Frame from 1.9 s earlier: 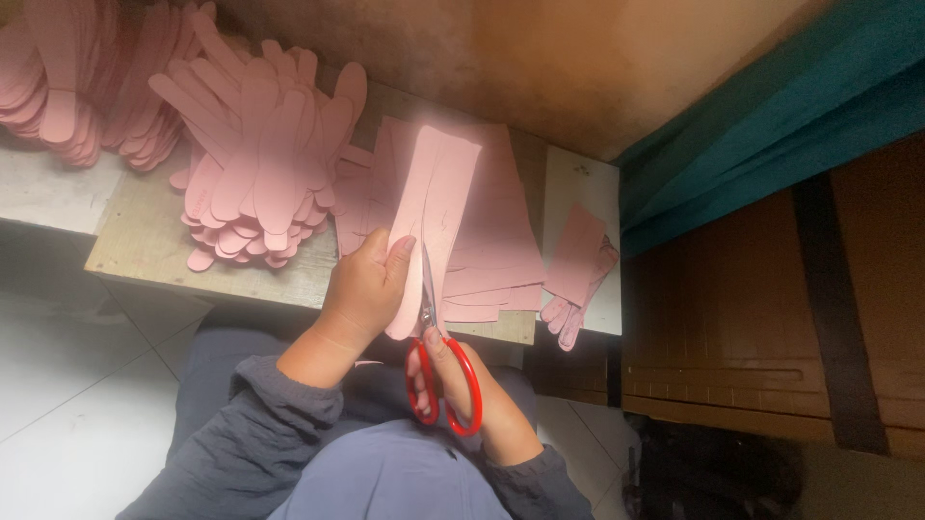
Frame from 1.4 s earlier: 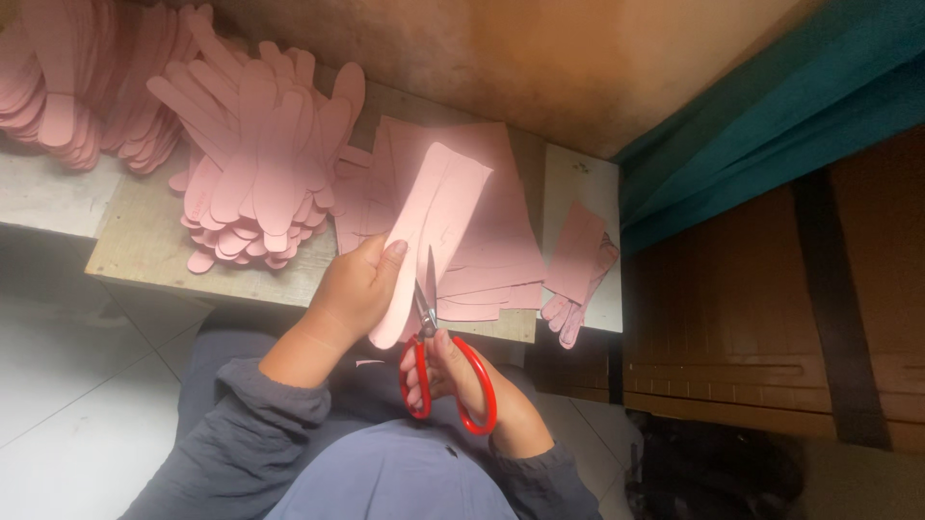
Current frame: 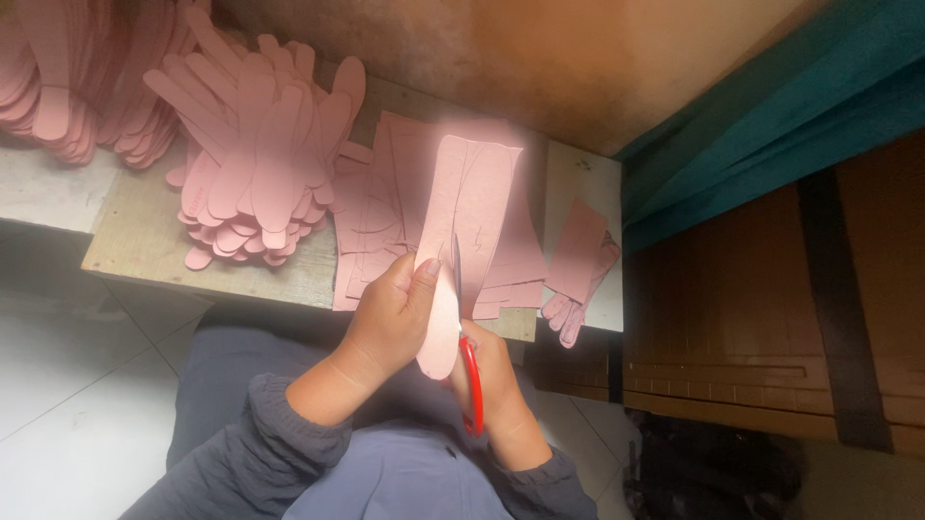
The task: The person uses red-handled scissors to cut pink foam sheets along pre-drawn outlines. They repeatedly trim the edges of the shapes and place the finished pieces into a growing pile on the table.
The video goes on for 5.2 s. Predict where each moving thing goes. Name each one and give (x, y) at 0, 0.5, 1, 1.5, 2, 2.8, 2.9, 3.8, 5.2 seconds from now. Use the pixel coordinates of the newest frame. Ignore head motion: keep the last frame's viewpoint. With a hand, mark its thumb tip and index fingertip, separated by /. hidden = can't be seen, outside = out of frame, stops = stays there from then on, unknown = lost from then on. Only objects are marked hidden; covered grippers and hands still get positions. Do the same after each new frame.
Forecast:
red-handled scissors: (462, 332) (464, 339) (457, 349) (466, 364) (465, 358) (479, 377) (478, 377) (457, 288) (440, 281)
pink foam insole shape: (441, 267) (439, 265) (428, 285) (441, 301) (438, 296) (449, 314) (450, 315) (452, 333) (443, 337)
pink foam sheet offcut: (487, 217) (482, 217) (471, 226) (484, 236) (477, 233) (489, 250) (487, 250) (480, 255) (461, 262)
left hand: (432, 263)/(429, 287) (431, 264)/(435, 285) (423, 233)/(421, 248) (437, 248)/(435, 264) (433, 242)/(430, 261) (444, 262)/(449, 275) (442, 261)/(447, 275) (431, 250)/(424, 269) (413, 234)/(410, 254)
right hand: (446, 338)/(431, 346) (439, 339)/(432, 343) (431, 352)/(421, 343) (429, 365)/(429, 349) (429, 358)/(425, 349) (439, 359)/(437, 358) (438, 359)/(436, 358) (442, 364)/(446, 365) (439, 372)/(442, 373)

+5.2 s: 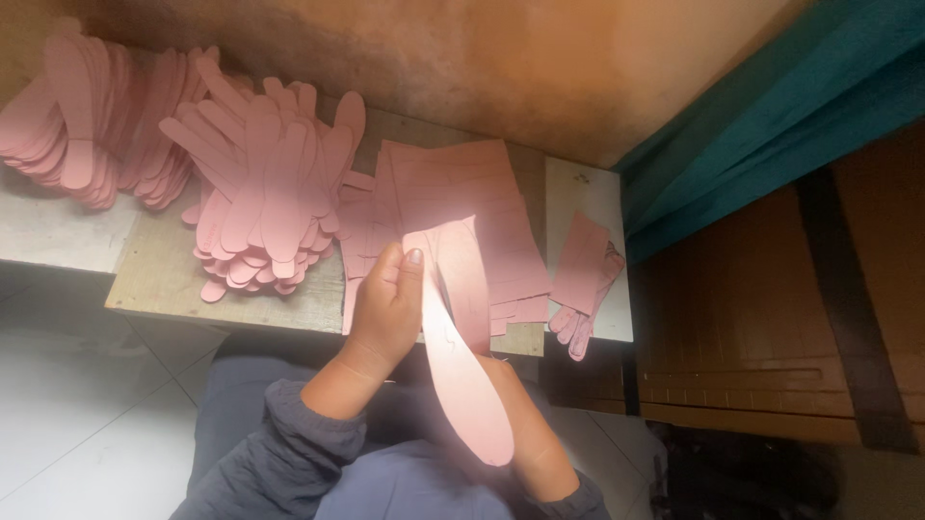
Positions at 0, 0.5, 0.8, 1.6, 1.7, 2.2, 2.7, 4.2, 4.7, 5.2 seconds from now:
red-handled scissors: (447, 300) (467, 302) (462, 294) (470, 301) (470, 301) (481, 332) (485, 329) (479, 324) (477, 319) (477, 310)
pink foam insole shape: (451, 355) (476, 370) (472, 367) (491, 383) (491, 383) (489, 400) (503, 407) (478, 396) (445, 394) (438, 380)
pink foam sheet offcut: (465, 280) (488, 282) (485, 281) (492, 289) (492, 289) (499, 296) (502, 299) (495, 286) (492, 287) (496, 277)
left hand: (416, 255)/(415, 275) (438, 265)/(435, 281) (436, 265)/(434, 282) (447, 280)/(462, 285) (446, 279)/(462, 286) (453, 285)/(472, 289) (460, 296)/(463, 317) (450, 279)/(457, 301) (453, 264)/(449, 283) (457, 255)/(461, 272)
right hand: (450, 391)/(453, 393) (446, 352)/(447, 353) (446, 352)/(447, 353) (447, 349)/(445, 348) (448, 349)/(446, 348) (461, 368)/(458, 365) (465, 358)/(461, 355) (468, 335)/(465, 344) (467, 333)/(472, 344) (463, 322)/(465, 331)

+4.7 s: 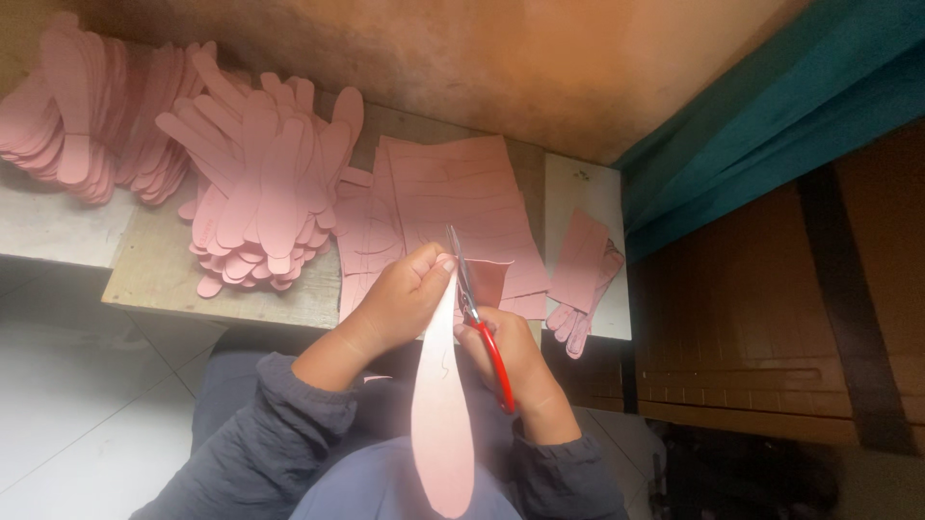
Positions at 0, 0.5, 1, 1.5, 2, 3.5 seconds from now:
red-handled scissors: (474, 316) (474, 307) (488, 284) (471, 292) (469, 294) (458, 292)
pink foam insole shape: (441, 391) (434, 378) (436, 330) (258, 172) (292, 196) (292, 196)
pink foam sheet offcut: (487, 285) (491, 275) (464, 232) stops
left hand: (450, 261)/(446, 280) (454, 253)/(458, 270) (420, 238)/(423, 241) (274, 207)/(216, 198) outside (368, 438)/(341, 380)
right hand: (464, 330)/(469, 342) (460, 319)/(462, 329) (477, 302)/(481, 313) (457, 305)/(472, 309) (454, 303)/(472, 305) (444, 303)/(465, 302)

